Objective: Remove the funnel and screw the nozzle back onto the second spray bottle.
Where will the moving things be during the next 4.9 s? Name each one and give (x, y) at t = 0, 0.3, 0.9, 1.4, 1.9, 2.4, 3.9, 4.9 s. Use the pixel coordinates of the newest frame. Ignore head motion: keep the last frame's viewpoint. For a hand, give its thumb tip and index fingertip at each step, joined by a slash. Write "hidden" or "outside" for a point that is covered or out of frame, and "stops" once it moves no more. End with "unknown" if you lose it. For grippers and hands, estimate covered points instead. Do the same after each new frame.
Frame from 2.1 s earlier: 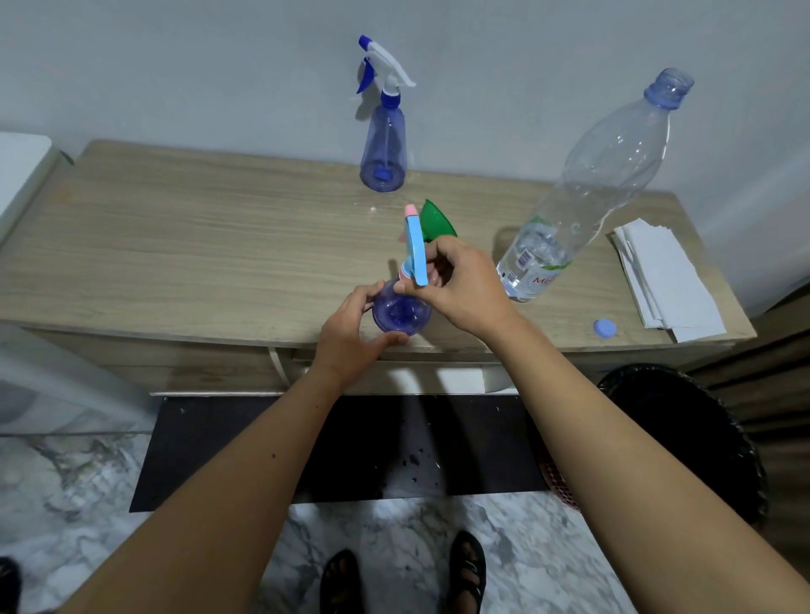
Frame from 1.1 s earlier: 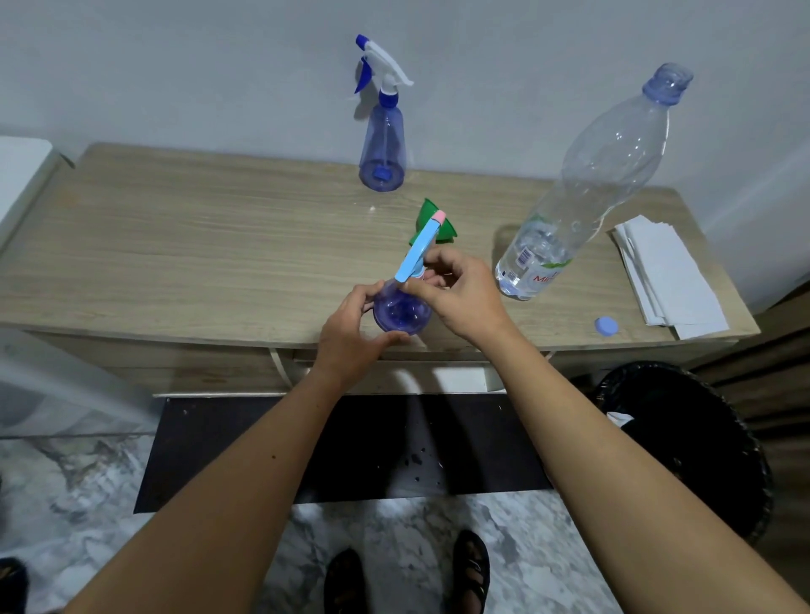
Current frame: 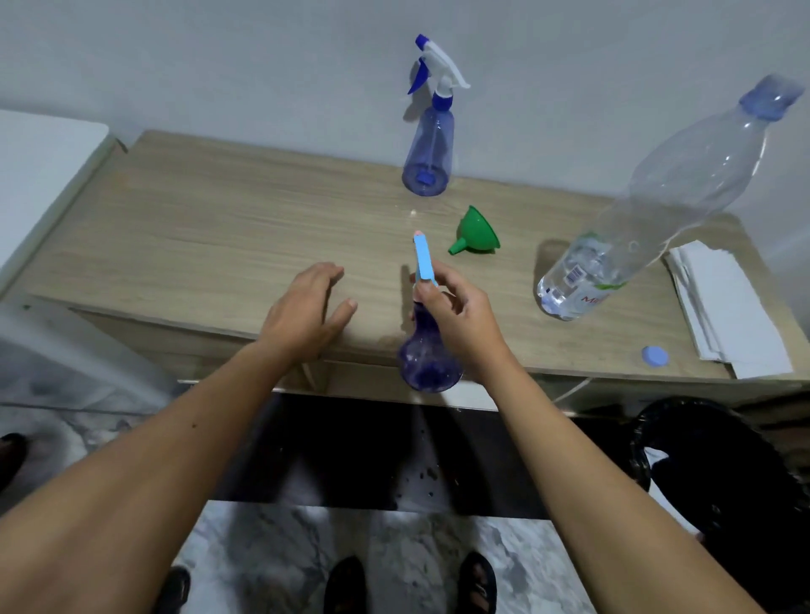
round purple spray bottle: (429, 357) (416, 363) (415, 368) (425, 370) (426, 365) (419, 317) (364, 163) (369, 164)
light blue and pink spray nozzle: (423, 258) (396, 267) (396, 271) (398, 273) (402, 269) (433, 237) (357, 94) (362, 93)
left hand: (354, 301)/(338, 268) (339, 280)/(316, 244) (335, 281)/(311, 245) (335, 281)/(311, 246) (337, 281)/(312, 245) (409, 344)/(393, 291) (373, 191)/(348, 152) (367, 219)/(338, 186)
right hand: (420, 287)/(418, 273) (399, 283)/(392, 302) (398, 287)/(395, 310) (397, 288)/(394, 307) (397, 288)/(396, 288) (438, 268)/(433, 250) (382, 118)/(377, 108) (408, 166)/(411, 148)

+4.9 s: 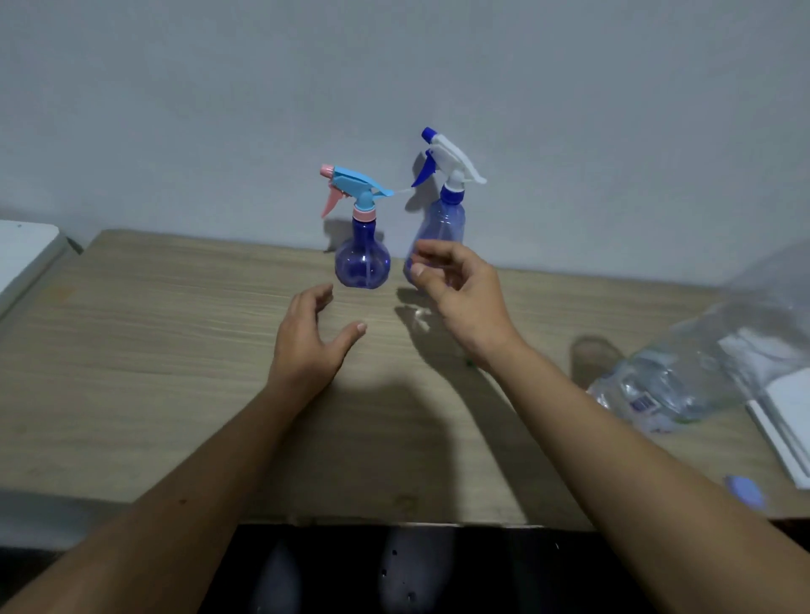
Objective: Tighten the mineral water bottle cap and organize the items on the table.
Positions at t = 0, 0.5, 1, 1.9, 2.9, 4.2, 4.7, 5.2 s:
clear mineral water bottle: (715, 351) (715, 351) (730, 329) (737, 336) (753, 342) (791, 360) outside (763, 340)
blue bottle cap: (744, 491) (744, 491) (750, 494) outside outside outside outside outside
left hand: (365, 327)/(329, 288) (516, 386)/(497, 344) (796, 415)/(682, 319) (772, 393)/(703, 325) (785, 402)/(693, 324) (809, 421)/(706, 334) (747, 428)/(623, 311) (545, 376)/(477, 311)
right hand: (416, 271)/(418, 249) (611, 462)/(609, 440) (742, 516)/(765, 505) outside outside outside outside (707, 373)/(760, 317)

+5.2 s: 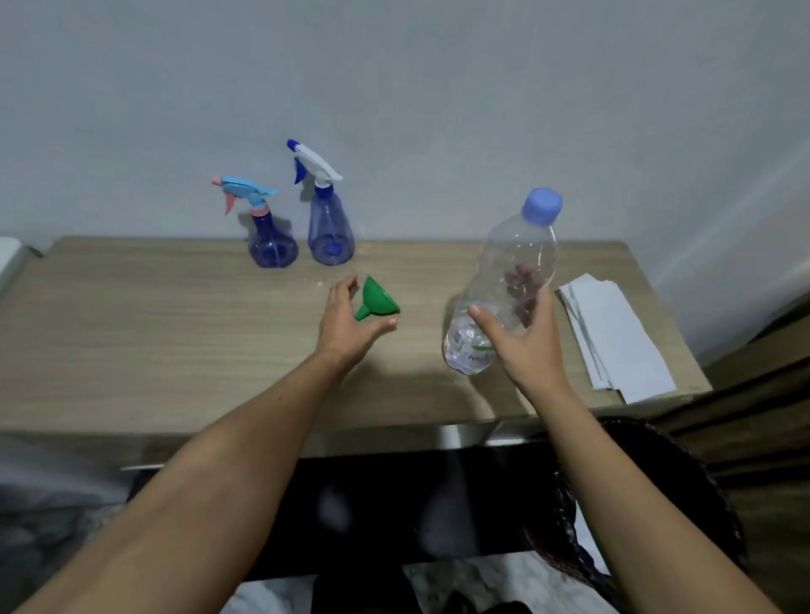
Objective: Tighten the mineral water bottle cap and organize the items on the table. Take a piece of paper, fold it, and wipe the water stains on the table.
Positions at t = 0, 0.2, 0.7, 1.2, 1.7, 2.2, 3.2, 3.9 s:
clear mineral water bottle: (502, 285) (500, 280) (477, 229) (453, 169) (448, 170) (447, 170) (437, 204) (437, 204)
blue bottle cap: (542, 205) (540, 198) (499, 144) (471, 86) (467, 91) (465, 87) (447, 91) hidden
green funnel: (376, 300) (374, 296) (378, 268) (393, 241) (389, 247) stops
left hand: (401, 324)/(356, 279) (399, 313)/(364, 279) (392, 289)/(370, 249) (397, 262)/(384, 231) (395, 265)/(380, 234) (396, 269)/(371, 231) (566, 331)/(578, 318) (588, 335)/(593, 335)
right hand: (472, 311)/(515, 269) (471, 305)/(511, 266) (455, 243)/(485, 214) (435, 182)/(462, 161) (426, 191)/(454, 163) (428, 206)/(459, 169) (608, 369)/(622, 367) (621, 385)/(624, 381)

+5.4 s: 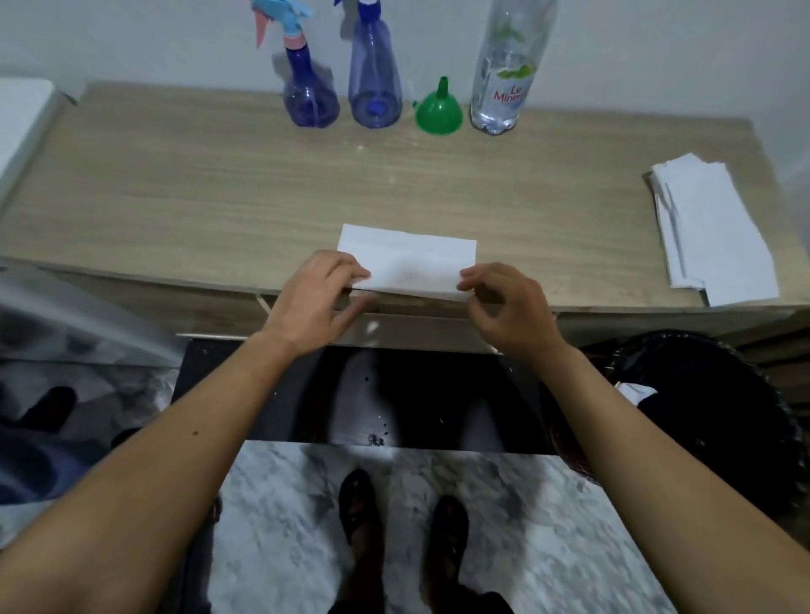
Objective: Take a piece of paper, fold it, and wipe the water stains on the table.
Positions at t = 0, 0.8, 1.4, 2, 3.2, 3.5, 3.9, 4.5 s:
white paper sheet: (408, 262) (349, 259) (283, 204) (350, 169) (572, 208) (580, 234) (577, 270) (590, 331)
left hand: (370, 292)/(362, 275) (325, 268)/(320, 233) (260, 209)/(258, 177) (331, 177)/(326, 148) (556, 213)/(552, 175) (562, 242)/(558, 201) (566, 278)/(548, 239) (556, 323)/(568, 317)
right hand: (475, 296)/(465, 285) (362, 279)/(377, 242) (294, 214)/(308, 180) (365, 183)/(376, 151) (592, 224)/(602, 191) (600, 251)/(610, 218) (597, 290)/(608, 253) (624, 354)/(621, 341)

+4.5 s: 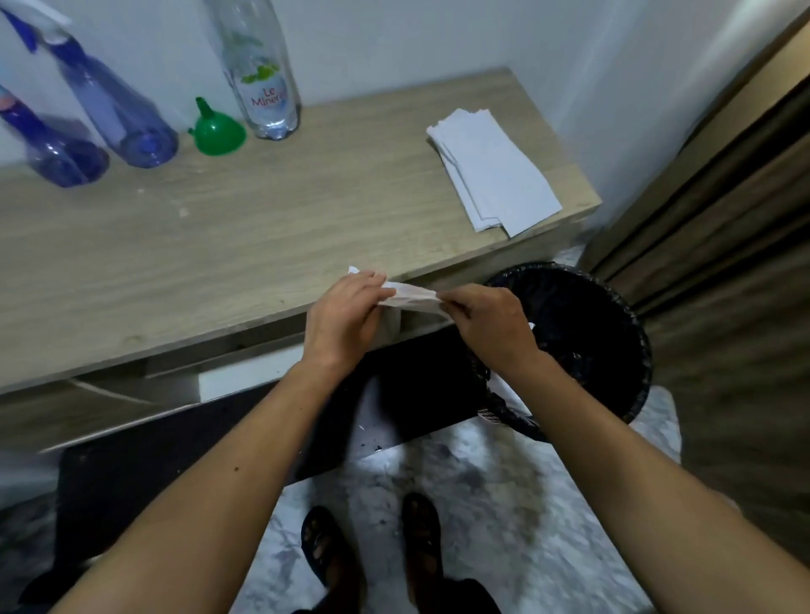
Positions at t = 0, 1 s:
white paper sheet: (410, 296) (547, 381)
left hand: (376, 300)/(387, 290) (514, 356)/(527, 330)
right hand: (446, 306)/(440, 295) (595, 380)/(595, 364)

